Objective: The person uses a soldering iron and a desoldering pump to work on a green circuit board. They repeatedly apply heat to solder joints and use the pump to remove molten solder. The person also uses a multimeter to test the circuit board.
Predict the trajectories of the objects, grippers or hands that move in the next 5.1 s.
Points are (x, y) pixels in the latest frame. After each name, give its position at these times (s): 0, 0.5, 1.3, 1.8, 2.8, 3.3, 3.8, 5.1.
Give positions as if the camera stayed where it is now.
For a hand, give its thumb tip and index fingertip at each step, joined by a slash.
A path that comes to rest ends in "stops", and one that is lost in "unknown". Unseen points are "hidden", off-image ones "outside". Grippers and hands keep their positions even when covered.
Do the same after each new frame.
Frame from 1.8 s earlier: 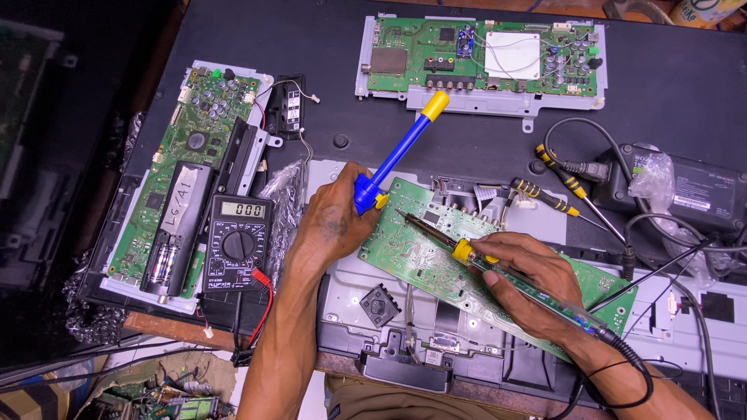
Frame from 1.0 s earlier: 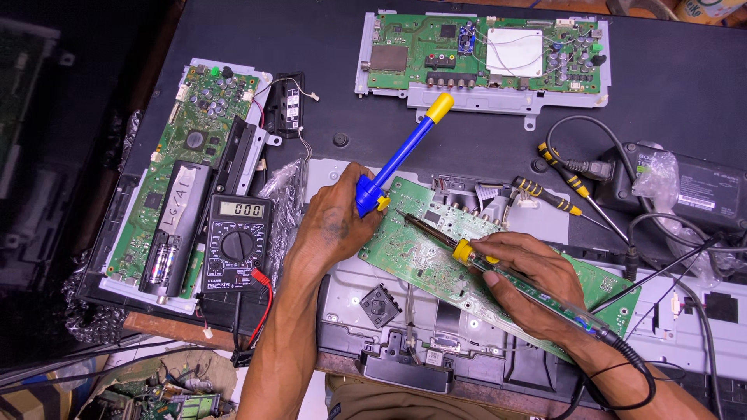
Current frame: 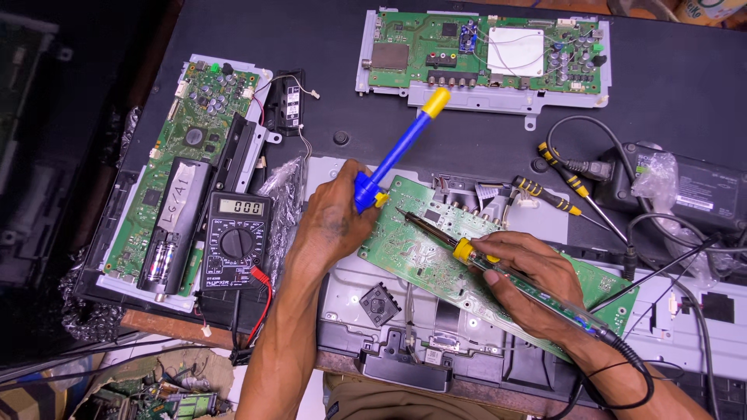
blue and yellow desoldering pump: (366, 189) (350, 159) (327, 153) (325, 157) (329, 160) (329, 160) (332, 162) (460, 367)
soldering iron with clear handle: (494, 267) (497, 270) (496, 268) (495, 267) (495, 268) (493, 267) (494, 267) (563, 339)
left hand: (369, 213)/(369, 184) (379, 166)/(359, 147) (350, 169)/(342, 131) (347, 174)/(340, 135) (351, 179)/(343, 139) (351, 180)/(345, 138) (356, 182)/(343, 138) (482, 357)/(475, 349)
right hand: (487, 268)/(476, 242) (487, 269)/(477, 242) (490, 268)/(478, 245) (488, 268)/(477, 244) (488, 269)/(476, 245) (488, 268)/(476, 245) (489, 268)/(477, 243) (559, 366)/(545, 294)

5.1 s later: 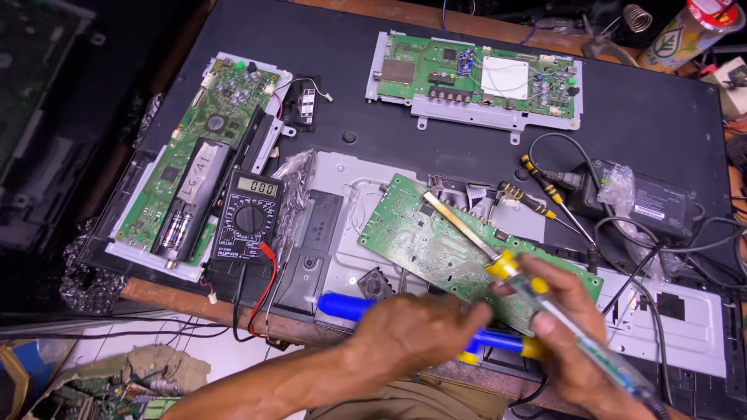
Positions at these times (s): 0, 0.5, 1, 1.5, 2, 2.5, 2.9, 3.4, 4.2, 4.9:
blue and yellow desoldering pump: (449, 331) (455, 308) (349, 138) (370, 122) (378, 130) stops
soldering iron with clear handle: (538, 301) (553, 278) (497, 248) (486, 249) (483, 243) stops
left hand: (468, 324)/(463, 315) (455, 294)/(461, 288) (380, 160)/(358, 110) (389, 137)/(380, 93) (397, 149)/(384, 104) stops
right hand: (534, 320)/(524, 266) (554, 297)/(544, 243) (475, 249)/(477, 226) (470, 246)/(469, 227) stops

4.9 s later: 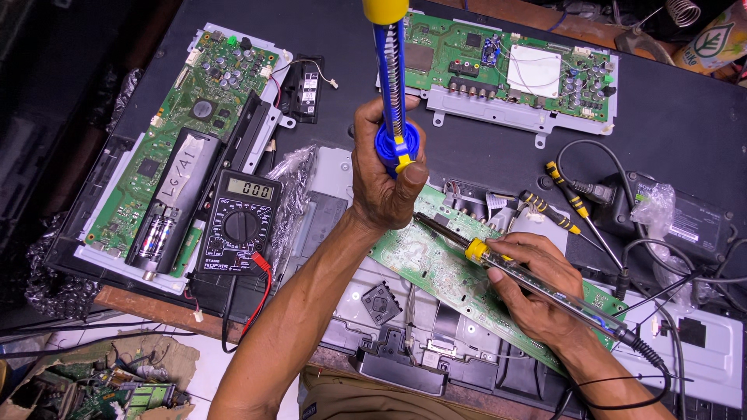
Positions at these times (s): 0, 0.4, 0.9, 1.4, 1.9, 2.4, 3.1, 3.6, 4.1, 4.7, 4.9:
left hand: (424, 171)/(410, 108) (422, 171)/(408, 108) (423, 173)/(408, 107) (423, 172)/(408, 108) (425, 171)/(409, 109) (420, 169)/(408, 106) (421, 170)/(407, 107) (422, 170)/(407, 105) (422, 173)/(409, 107) (407, 161)/(399, 99) (407, 157)/(399, 99)

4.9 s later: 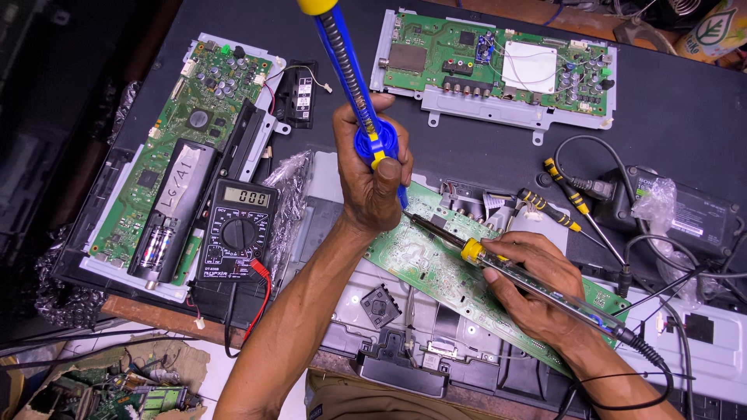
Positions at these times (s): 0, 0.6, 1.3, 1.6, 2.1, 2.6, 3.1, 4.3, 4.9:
blue and yellow desoldering pump: (375, 139) (396, 169) (438, 378) (438, 417) outside (401, 331) (374, 130) (369, 137) (371, 138)
soldering iron with clear handle: (504, 268) (537, 273) (673, 311) (582, 389) (506, 419) (546, 274) (513, 280) (509, 275) (513, 269)
left hand: (392, 163)/(386, 104) (427, 205)/(410, 144) (415, 384)/(440, 345) outside/(437, 390) outside/(481, 405) (439, 393)/(430, 312) (401, 132)/(385, 86) (399, 152)/(382, 103) (400, 149)/(381, 102)
right hand: (488, 266)/(486, 244) (514, 274)/(517, 249) (665, 342)/(670, 276) (580, 415)/(560, 359) outside/(469, 392) (524, 270)/(525, 241) (494, 275)/(494, 253) (495, 271)/(492, 250) (498, 266)/(492, 246)

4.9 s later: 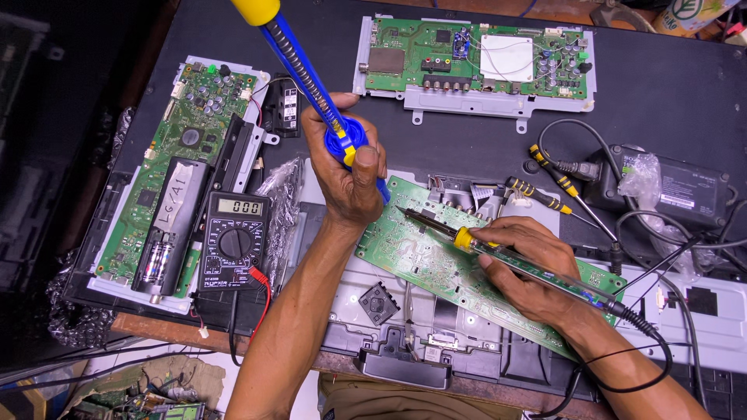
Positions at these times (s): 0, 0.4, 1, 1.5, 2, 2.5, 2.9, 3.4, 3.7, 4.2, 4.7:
blue and yellow desoldering pump: (343, 136) (345, 137) (345, 137) (344, 138) (344, 138) (342, 139) (339, 134) (353, 141) (357, 170) (396, 212) (377, 193)
soldering iron with clear handle: (498, 253) (498, 253) (498, 253) (499, 253) (499, 255) (498, 255) (495, 254) (498, 259) (541, 253) (577, 230) (582, 227)
left hand: (370, 145)/(351, 103) (371, 150)/(353, 103) (373, 148)/(352, 104) (373, 150)/(353, 103) (371, 148)/(352, 104) (364, 148)/(346, 101) (358, 144)/(343, 97) (377, 154)/(362, 110) (392, 187)/(367, 138) (420, 228)/(402, 194) (383, 219)/(374, 190)
right hand: (483, 251)/(476, 232) (482, 252)/(477, 232) (483, 250)/(477, 233) (483, 252)/(476, 235) (483, 252)/(475, 235) (482, 253)/(476, 233) (479, 252)/(472, 233) (480, 257)/(476, 240) (521, 251)/(520, 231) (575, 238)/(592, 205) (570, 233)/(588, 201)

